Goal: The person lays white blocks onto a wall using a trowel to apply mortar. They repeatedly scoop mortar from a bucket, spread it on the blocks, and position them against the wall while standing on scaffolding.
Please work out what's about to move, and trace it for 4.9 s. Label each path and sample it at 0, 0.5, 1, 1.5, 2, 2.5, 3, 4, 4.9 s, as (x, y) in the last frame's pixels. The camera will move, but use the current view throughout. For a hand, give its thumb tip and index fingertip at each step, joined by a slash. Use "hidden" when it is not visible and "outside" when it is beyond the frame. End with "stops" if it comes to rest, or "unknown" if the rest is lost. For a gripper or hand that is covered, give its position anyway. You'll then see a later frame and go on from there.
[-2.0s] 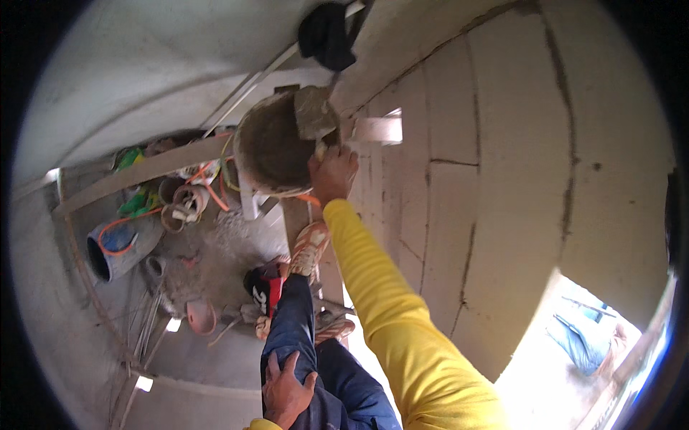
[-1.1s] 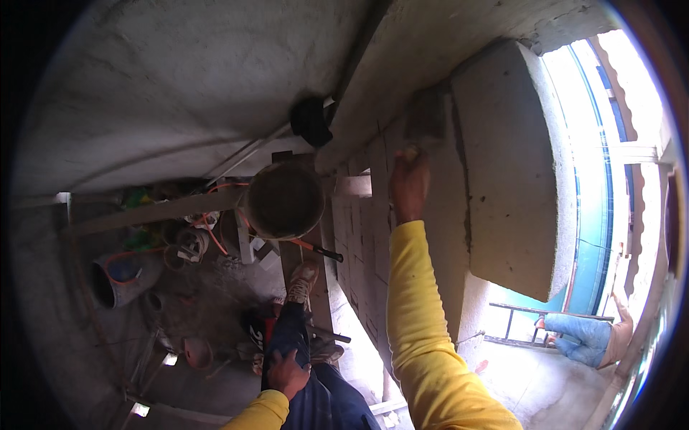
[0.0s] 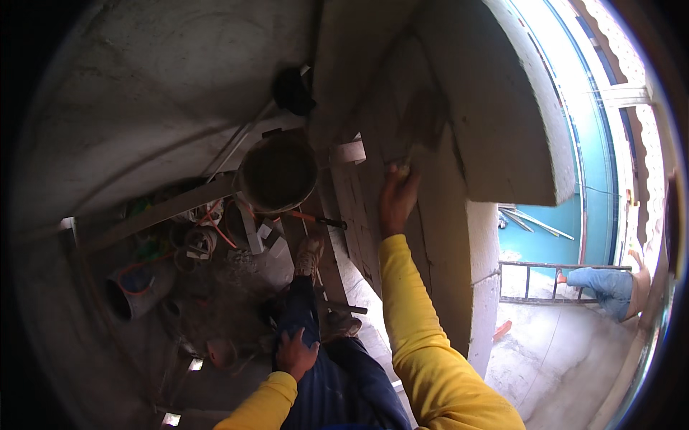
metal trowel with wooden handle: (418, 131) (446, 260) (485, 264) (458, 248) (401, 204) (408, 52) (424, 20) (527, 9) (402, 255)
left hand: (317, 345)/(300, 328) (321, 348)/(304, 331) (320, 346)/(303, 328) (317, 344)/(301, 326) (319, 340)/(301, 324) (325, 331)/(311, 317) (326, 330)/(316, 318) (323, 325)/(311, 314) (312, 337)/(298, 319)
right hand: (395, 167)/(411, 163) (413, 294)/(431, 287) (449, 299)/(454, 286) (425, 287)/(436, 283) (399, 246)/(419, 233) (416, 79)/(422, 73) (435, 51)/(442, 53) (525, 27)/(537, 44) (372, 318)/(397, 296)

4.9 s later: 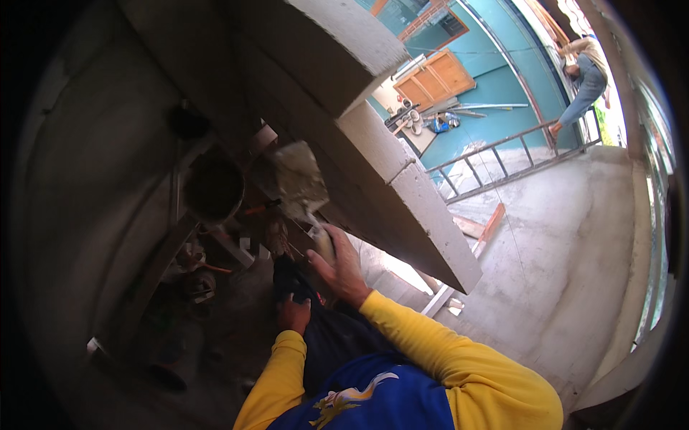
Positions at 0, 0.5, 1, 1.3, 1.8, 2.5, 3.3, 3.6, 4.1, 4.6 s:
metal trowel with wooden handle: (305, 191) (366, 192) (341, 153) (330, 205) (411, 148) (401, 134) (297, 208) (256, 196) (217, 185) (211, 189)
right hand: (310, 252)/(321, 225) (355, 237)/(362, 224) (306, 175)/(310, 175) (305, 231)/(316, 223) (436, 172)/(441, 159) (425, 154)/(429, 143) (306, 228)/(313, 211) (232, 184)/(231, 175) (225, 193)/(232, 190) (228, 197)/(233, 189)

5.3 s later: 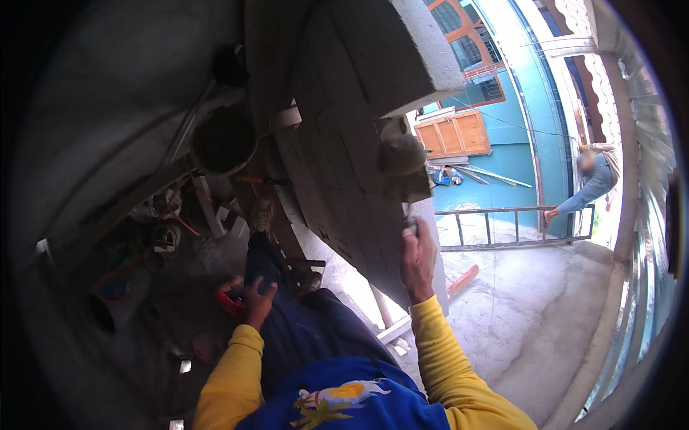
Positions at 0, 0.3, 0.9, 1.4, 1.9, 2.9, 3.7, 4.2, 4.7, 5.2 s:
metal trowel with wooden handle: (405, 181) (422, 167) (437, 198) (438, 238) (432, 258) (362, 249) (267, 175) (224, 141) (309, 177) (428, 230)
left hand: (275, 284)/(261, 275) (247, 299)/(243, 292) (235, 319)/(232, 315) (238, 331)/(236, 327) (271, 315)/(257, 305) (279, 315)/(256, 303) (276, 284)/(243, 270) (283, 282)/(252, 276) (289, 293)/(258, 282) (244, 313)/(243, 311)
right hand: (404, 226)/(410, 214) (419, 211)/(430, 202) (448, 237)/(452, 219) (443, 275)/(452, 256) (424, 288)/(438, 279) (338, 274)/(362, 266) (233, 158)/(233, 146) (229, 159)/(241, 154) (315, 218)/(323, 208) (437, 280)/(446, 261)

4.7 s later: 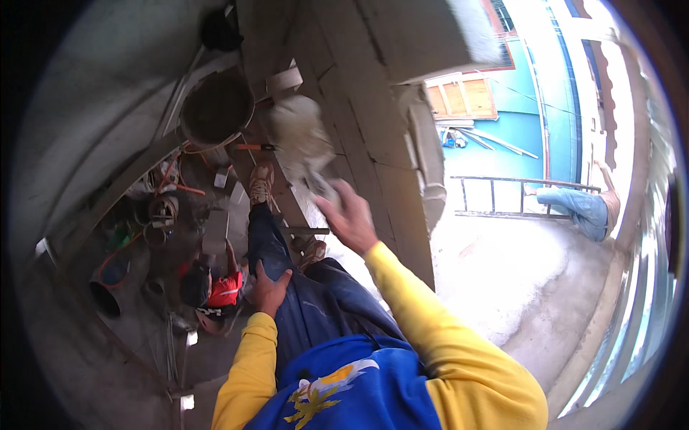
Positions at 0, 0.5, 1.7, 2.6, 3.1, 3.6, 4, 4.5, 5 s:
metal trowel with wooden handle: (305, 153) (439, 216) (461, 216) (455, 274) (437, 267) (401, 258) (425, 276) (453, 259) (439, 277)
left hand: (285, 274)/(254, 262) (240, 294)/(239, 290) (239, 301)/(239, 298) (249, 321)/(248, 314) (267, 339)/(262, 332) (264, 356)/(259, 350) (271, 357)/(264, 351) (279, 365)/(271, 358) (292, 383)/(287, 377)
right hand: (312, 200)/(321, 187) (444, 270)/(456, 250) (464, 260)/(471, 239) (458, 306)/(464, 288) (418, 297)/(427, 289) (363, 276)/(383, 269) (395, 308)/(398, 299) (457, 291)/(465, 277) (408, 294)/(420, 287)

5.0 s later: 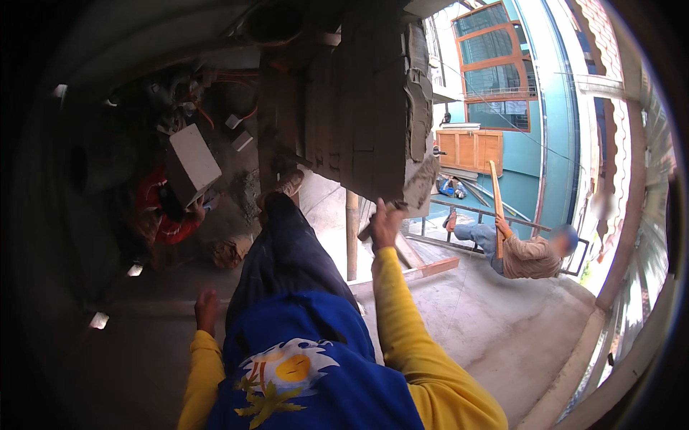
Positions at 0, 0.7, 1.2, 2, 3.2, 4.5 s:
metal trowel with wooden handle: (418, 191) (440, 178) (433, 168) (358, 120) (290, 31) (367, 68)
left hand: (213, 290)/(211, 288) (213, 299)/(212, 295) (212, 298)/(209, 295) (251, 285)/(247, 281) (291, 172)/(261, 154) (286, 176)/(258, 164)
right hand: (382, 200)/(395, 203) (423, 204)/(422, 206) (439, 192)/(430, 199) (361, 163)/(369, 151) (289, 37)/(295, 36) (371, 114)/(373, 113)

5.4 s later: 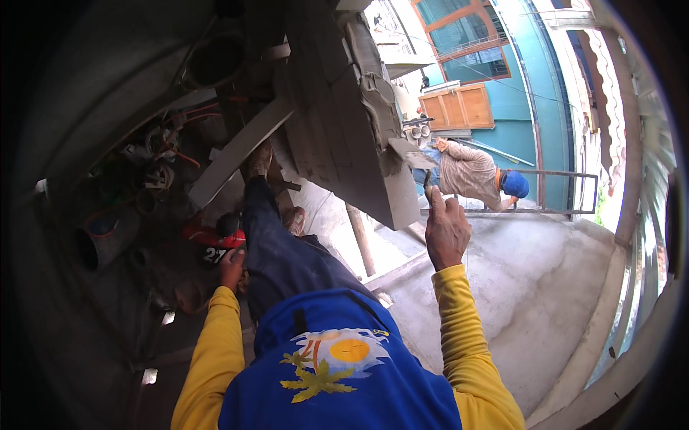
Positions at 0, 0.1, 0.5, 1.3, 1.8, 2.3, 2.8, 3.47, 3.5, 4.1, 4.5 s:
metal trowel with wooden handle: (417, 159) (414, 174) (418, 218) (409, 194) (423, 226) (424, 223) (427, 224) (284, 93) (275, 88) (291, 84) (309, 118)
white rectangular block: (241, 150) (241, 150) (241, 150) (241, 150) (241, 150) (241, 150) (241, 150) (241, 150) (241, 150) (246, 149) (245, 121)
left hand: (242, 249)/(238, 247) (239, 253)/(236, 252) (238, 258)/(235, 257) (233, 260)/(230, 257) (233, 262)/(231, 261) (229, 263)/(225, 261) (233, 264)/(228, 262) (277, 238)/(257, 235) (274, 230)/(254, 226) (268, 145)/(257, 120) (238, 148)/(219, 125)
right hand: (438, 214)/(437, 192) (438, 225)/(434, 204) (432, 267)/(432, 247) (428, 249)/(428, 224) (424, 277)/(434, 257) (426, 268)/(438, 251) (408, 267)/(424, 254) (295, 138)/(306, 128) (289, 125)/(300, 117) (288, 110)/(299, 106) (299, 145)/(311, 141)

